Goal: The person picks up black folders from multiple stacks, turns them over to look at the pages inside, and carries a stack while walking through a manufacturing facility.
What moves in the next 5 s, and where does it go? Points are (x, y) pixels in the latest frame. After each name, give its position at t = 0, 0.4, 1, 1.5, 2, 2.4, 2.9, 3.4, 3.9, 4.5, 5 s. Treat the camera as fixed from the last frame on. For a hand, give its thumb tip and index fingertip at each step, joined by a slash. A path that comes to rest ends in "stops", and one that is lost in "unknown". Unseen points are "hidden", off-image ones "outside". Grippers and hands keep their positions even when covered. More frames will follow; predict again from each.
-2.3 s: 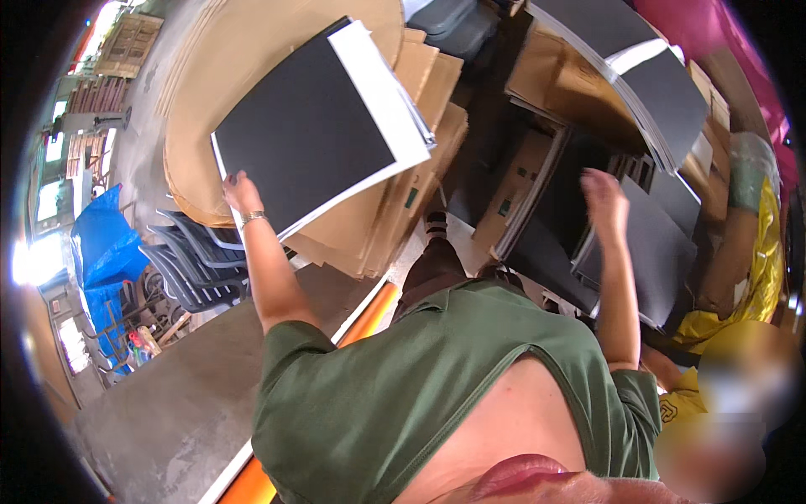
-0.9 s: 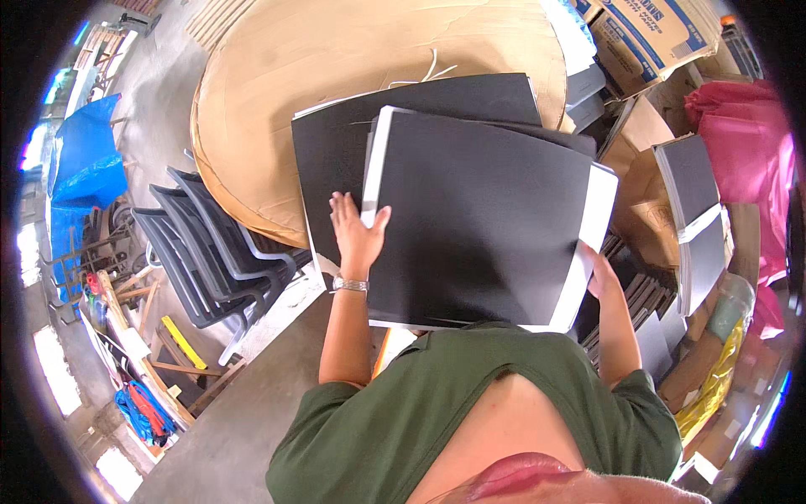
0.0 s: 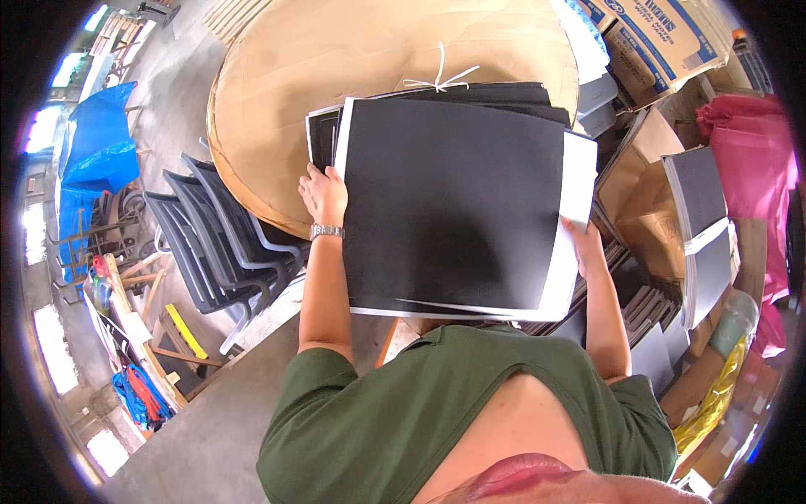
stack of loose black folders with white edges: (460, 208) (469, 215) (474, 230) (531, 245) (510, 231) (545, 238) (481, 254) (472, 210) (529, 228) (575, 251) (599, 275)
left hand: (326, 168)/(306, 167) (375, 123)/(357, 106) (480, 129)/(449, 109) (490, 136)/(444, 91) (306, 195)/(184, 125) (421, 220)/(408, 117) (180, 193)/(224, 136) (163, 293)/(163, 218) (458, 265)/(496, 130) (455, 283)/(499, 187) (461, 285)/(499, 191)
right hand: (563, 218)/(568, 215) (564, 240)/(567, 237) (551, 259)/(564, 254) (570, 285)/(572, 277) (575, 272)/(595, 225) (582, 271)/(611, 223) (587, 302)/(602, 254) (588, 246)/(612, 200) (614, 258)/(666, 233) (612, 313)/(632, 328) (649, 340)/(667, 343)

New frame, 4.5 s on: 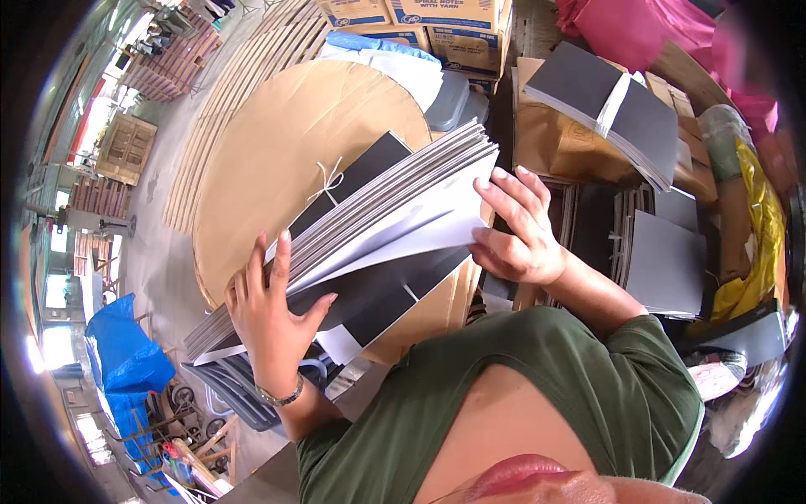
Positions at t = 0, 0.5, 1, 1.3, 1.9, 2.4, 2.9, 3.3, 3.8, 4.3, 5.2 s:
stack of loose black folders with white edges: (365, 227) (374, 227) (382, 230) (383, 227) (385, 232) (385, 235) (387, 234) (388, 236) (390, 242) stops
left hand: (332, 295)/(286, 231) (331, 293)/(284, 233) (330, 299)/(284, 242) (333, 297)/(287, 241) (333, 298)/(283, 242) (336, 300)/(288, 244) (336, 300)/(288, 243) (338, 302)/(288, 245) stops
right hand: (474, 240)/(487, 235) (509, 231)/(527, 217) (502, 206)/(509, 182) (503, 219)/(519, 205) (522, 221)/(526, 218) (506, 240)/(509, 178) (513, 242)/(536, 226) (511, 239)/(517, 194) (523, 254)/(541, 235) (520, 248)/(520, 201) (531, 255)/(548, 251)

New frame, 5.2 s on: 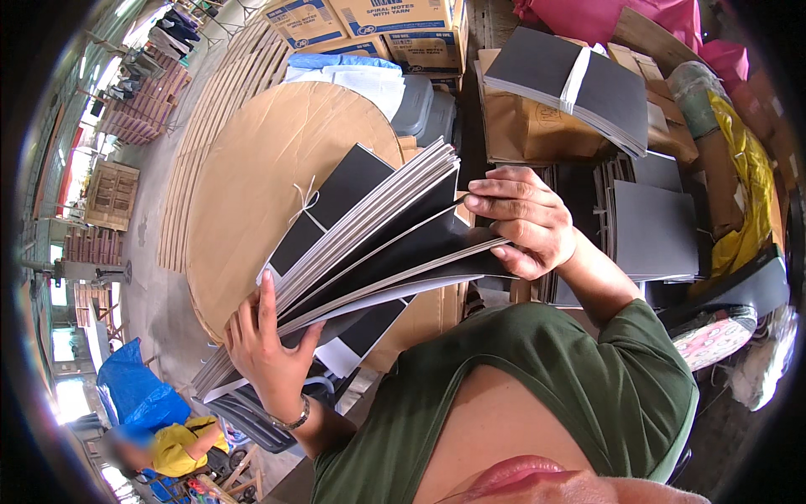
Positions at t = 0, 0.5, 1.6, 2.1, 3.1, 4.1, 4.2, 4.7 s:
right hand: (495, 242)/(512, 234) (541, 223)/(466, 171) (481, 255)/(485, 209) (478, 255)/(486, 210) (474, 255)/(486, 213) (481, 253)/(487, 210) (505, 244)/(496, 200) (499, 209)/(474, 175)

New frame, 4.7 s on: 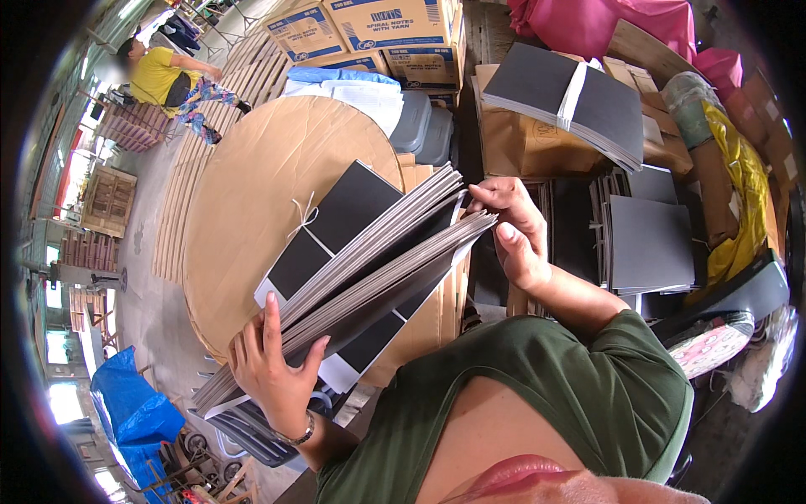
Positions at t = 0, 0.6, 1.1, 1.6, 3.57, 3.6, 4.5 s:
right hand: (500, 230)/(475, 196) (493, 240)/(486, 209) (483, 255)/(489, 217) (519, 222)/(474, 181) (478, 262)/(486, 222) (478, 262)/(487, 225) (478, 244)/(473, 189)

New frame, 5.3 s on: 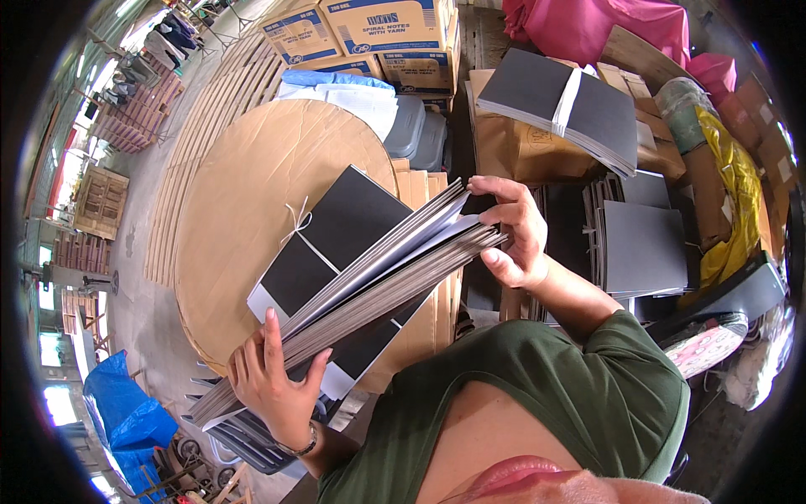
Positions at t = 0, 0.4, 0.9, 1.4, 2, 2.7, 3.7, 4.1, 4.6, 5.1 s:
stack of loose black folders with white edges: (355, 290) (355, 288) (354, 290) (352, 290) (353, 290) (355, 290) (355, 291) (352, 292) (362, 297) (370, 333)
right hand: (480, 253)/(483, 216) (483, 254)/(485, 215) (488, 248)/(469, 189) (486, 248)/(477, 206) (478, 248)/(474, 211) (477, 249)/(475, 213) (478, 245)/(477, 211) (475, 248)/(476, 211) (436, 270)/(430, 195) (461, 291)/(446, 219)

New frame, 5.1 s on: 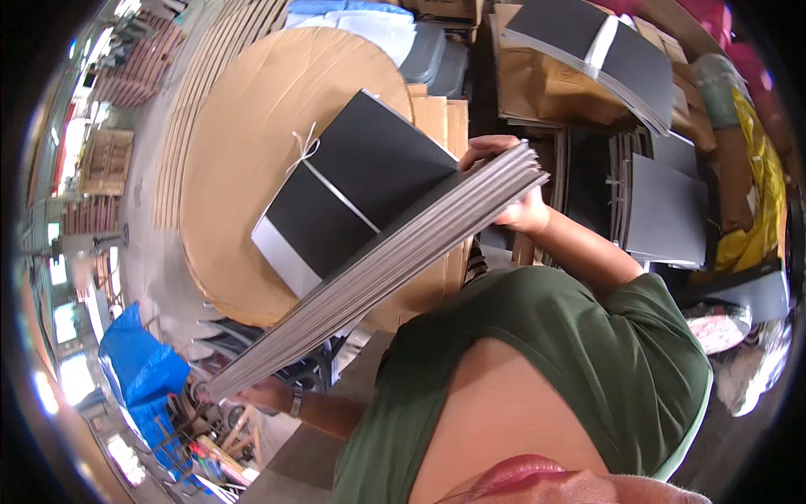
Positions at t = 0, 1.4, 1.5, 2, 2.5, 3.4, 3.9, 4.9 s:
stack of loose black folders with white edges: (378, 267) (393, 225) (417, 223) (429, 215) (430, 215) (426, 212) stops
bundle of black folders tied with string: (353, 199) (353, 199) (353, 199) (280, 211) (264, 218) (363, 132) (361, 134) (369, 132)
left hand: (239, 372)/(203, 381) (289, 245)/(293, 248) (311, 225)/(312, 226) (284, 260)/(271, 262) (286, 262)/(274, 257) (296, 229)/(298, 230) (285, 246)/(280, 245) (298, 249)/(294, 253)
right hand: (483, 227)/(472, 145) (477, 157)/(485, 136) (496, 163)/(502, 152) (511, 166)/(519, 158) (510, 166)/(518, 159) (497, 170)/(506, 160) (497, 170)/(506, 157) (496, 172)/(510, 170)

